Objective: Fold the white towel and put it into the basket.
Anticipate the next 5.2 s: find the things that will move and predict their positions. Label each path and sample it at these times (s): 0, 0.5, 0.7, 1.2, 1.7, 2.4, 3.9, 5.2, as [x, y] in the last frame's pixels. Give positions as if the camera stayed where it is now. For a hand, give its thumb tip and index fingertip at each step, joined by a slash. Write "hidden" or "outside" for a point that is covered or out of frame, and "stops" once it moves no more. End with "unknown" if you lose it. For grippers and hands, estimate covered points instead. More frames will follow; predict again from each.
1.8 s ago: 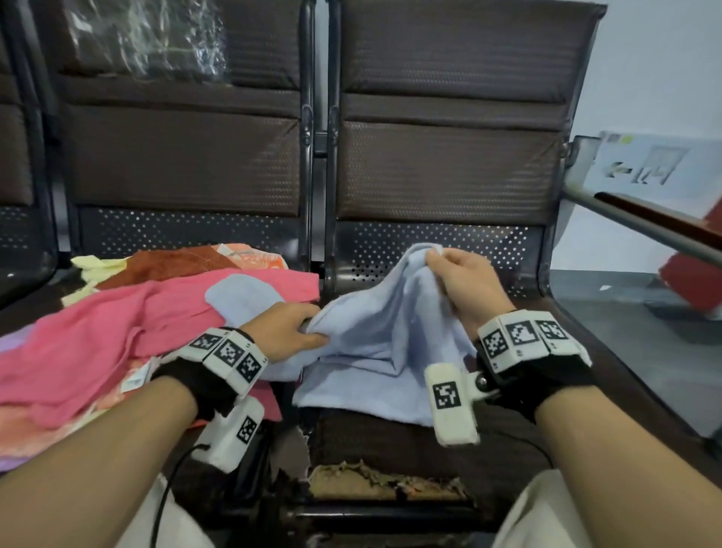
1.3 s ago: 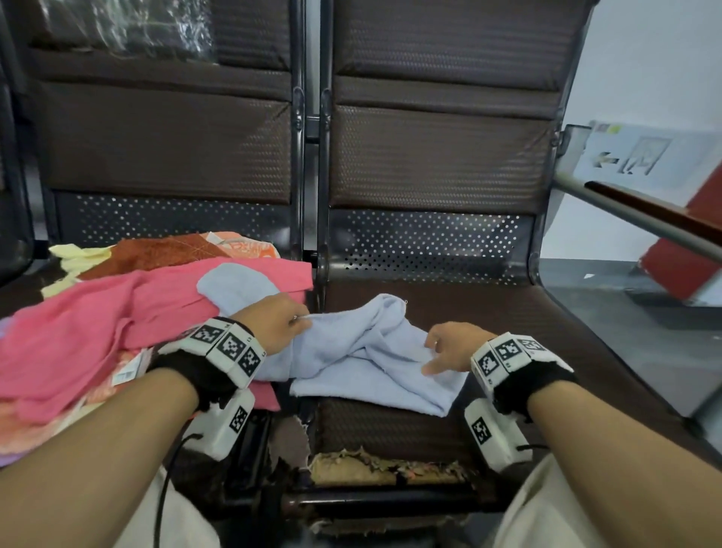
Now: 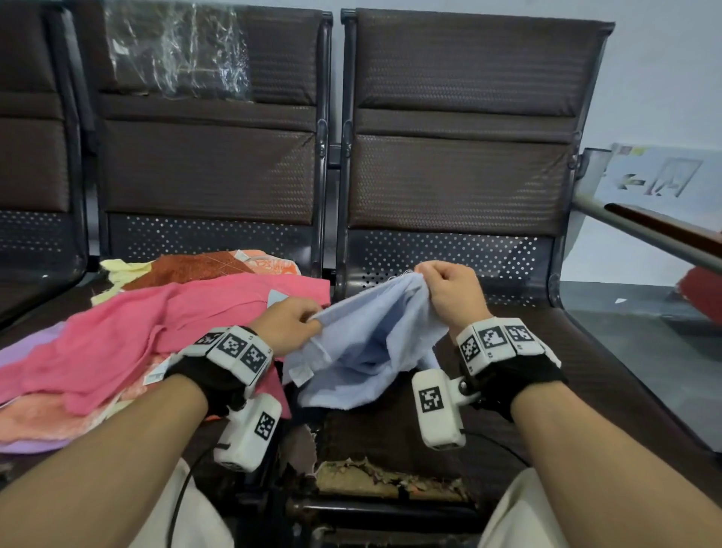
pale bluish-white towel: [367, 339] [370, 353] [373, 352] [362, 322] [370, 317] [368, 357] [317, 385] [382, 384]
left hand: [321, 321]/[320, 333] [340, 322]/[321, 341] [339, 274]/[333, 296] [349, 254]/[349, 251] [347, 247]/[358, 240] [354, 273]/[371, 271] [209, 272]/[216, 299] [261, 230]/[275, 233]
right hand: [423, 269]/[422, 293] [440, 282]/[429, 291] [460, 278]/[450, 283] [397, 287]/[393, 259] [393, 242]/[389, 250] [367, 280]/[373, 286] [454, 388]/[455, 381] [513, 247]/[513, 256]

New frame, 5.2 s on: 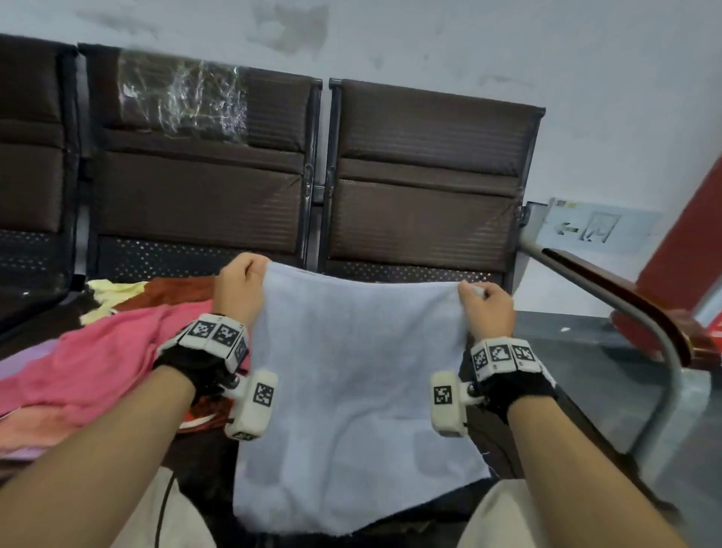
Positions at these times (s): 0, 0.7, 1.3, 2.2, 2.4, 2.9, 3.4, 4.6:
pale bluish-white towel: [355, 395] [348, 429] [347, 437] [346, 442] [345, 439] [342, 459] [346, 391] [400, 453]
left hand: [260, 265]/[270, 267] [320, 297]/[329, 300] [340, 313]/[351, 323] [307, 308]/[310, 321] [312, 310]/[316, 324] [306, 381]/[320, 373] [297, 262]/[298, 270] [361, 421]/[362, 431]
right hand: [462, 285]/[462, 292] [380, 325]/[376, 328] [340, 328]/[350, 327] [379, 364]/[399, 370] [389, 395]/[398, 396] [408, 402]/[408, 370] [385, 256]/[383, 272] [459, 431]/[453, 439]

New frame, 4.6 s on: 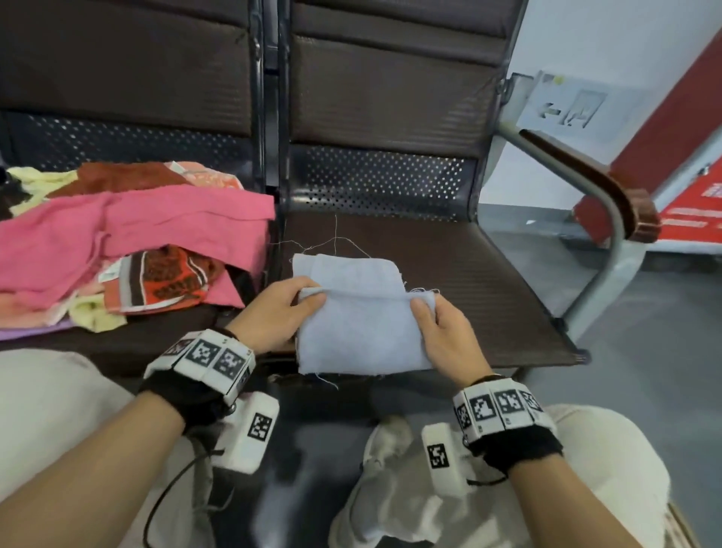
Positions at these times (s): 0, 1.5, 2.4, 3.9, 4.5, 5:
pale bluish-white towel: [361, 319] [361, 297] [334, 293] [632, 535] [550, 497] outside
left hand: [323, 293]/[325, 302] [326, 307]/[319, 307] [305, 277]/[310, 273] [578, 501]/[568, 481] [533, 456]/[536, 449] [511, 318]/[510, 319]
right hand: [416, 299]/[411, 307] [394, 323]/[386, 316] [363, 279]/[382, 284] [666, 540]/[664, 517] [579, 498]/[576, 482] [516, 313]/[509, 305]

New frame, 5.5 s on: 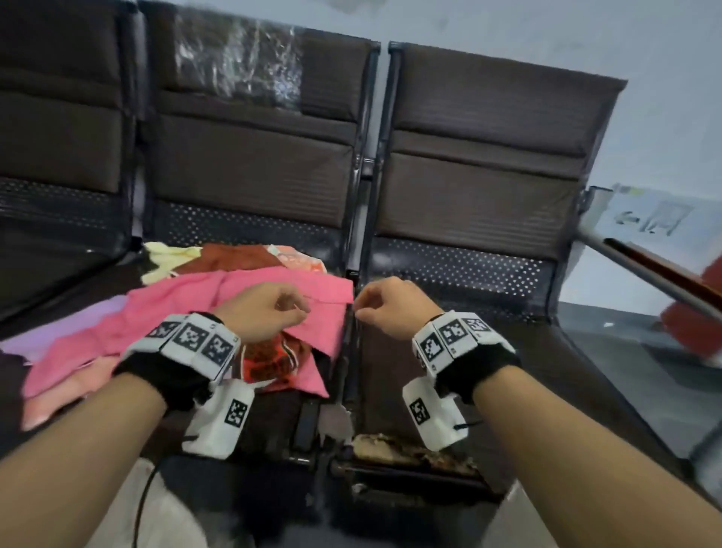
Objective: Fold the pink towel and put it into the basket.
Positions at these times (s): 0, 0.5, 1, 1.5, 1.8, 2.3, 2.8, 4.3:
large pink towel: [192, 303] [213, 294] [297, 292] [427, 340] [435, 346] [401, 373] [424, 359] [407, 374]
left hand: [301, 315]/[306, 314] [212, 334]/[210, 319] [299, 287]/[292, 293] [405, 289]/[381, 298] [423, 280]/[413, 296] [385, 308]/[388, 310] [414, 281]/[422, 291] [389, 356]/[392, 341]
right hand: [357, 314]/[351, 313] [278, 332]/[280, 331] [347, 245]/[343, 255] [497, 256]/[487, 260] [486, 267]/[480, 272] [439, 386]/[445, 372] [447, 299]/[450, 290] [433, 381]/[455, 386]

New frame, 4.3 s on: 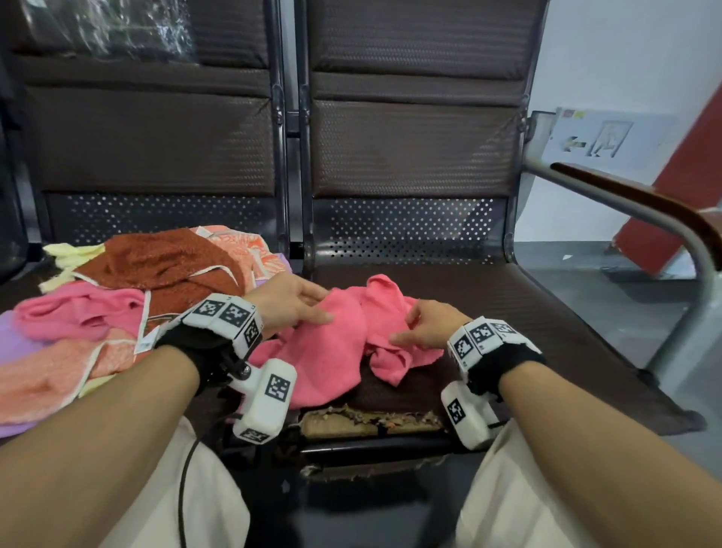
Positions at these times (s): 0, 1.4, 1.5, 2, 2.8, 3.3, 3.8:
large pink towel: [344, 337] [344, 310] [346, 309] [330, 301] [342, 308] [350, 311] [339, 307]
left hand: [330, 321]/[335, 305] [347, 283]/[354, 263] [343, 298]/[345, 285] [270, 193]/[276, 203] [311, 243]/[321, 248] [346, 253]/[348, 249] [277, 217]/[296, 214]
right hand: [387, 340]/[412, 341] [376, 261]/[366, 260] [384, 250]/[375, 251] [396, 212]/[390, 207] [347, 253]/[345, 252] [349, 250]/[347, 253] [353, 265]/[380, 284]

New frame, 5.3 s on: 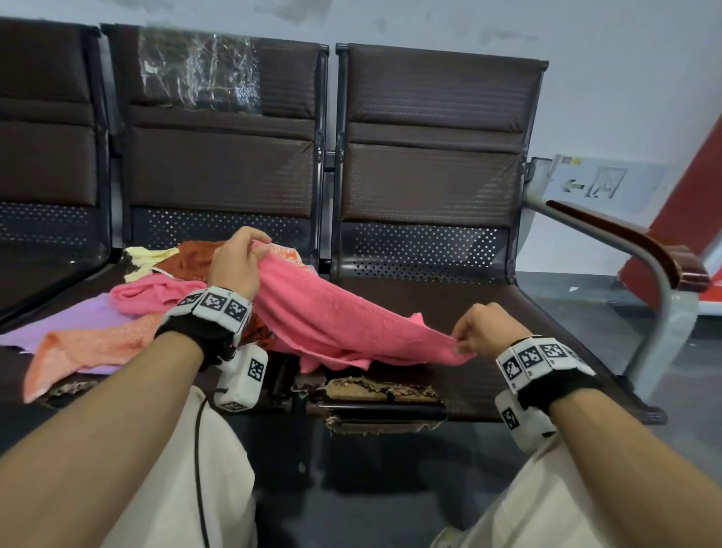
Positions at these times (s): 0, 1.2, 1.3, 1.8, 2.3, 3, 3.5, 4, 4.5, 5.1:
large pink towel: [344, 322] [372, 288] [375, 273] [372, 294] [374, 314] [369, 319] [370, 324] [362, 325] [365, 332] [366, 289]
left hand: [260, 243]/[265, 241] [252, 212]/[257, 215] [248, 175]/[252, 177] [269, 199]/[270, 201] [318, 236]/[331, 237] [355, 256]/[358, 252] [367, 262]/[375, 264] [335, 260]/[351, 260] [367, 260]/[362, 269] [353, 214]/[327, 217]
right hand: [456, 352]/[446, 343] [485, 232]/[482, 233] [495, 202]/[493, 205] [485, 217]/[483, 223] [436, 244]/[430, 237] [382, 252]/[389, 261] [362, 277]/[372, 276] [365, 299]/[391, 309] [389, 321]/[393, 317] [454, 219]/[439, 227]

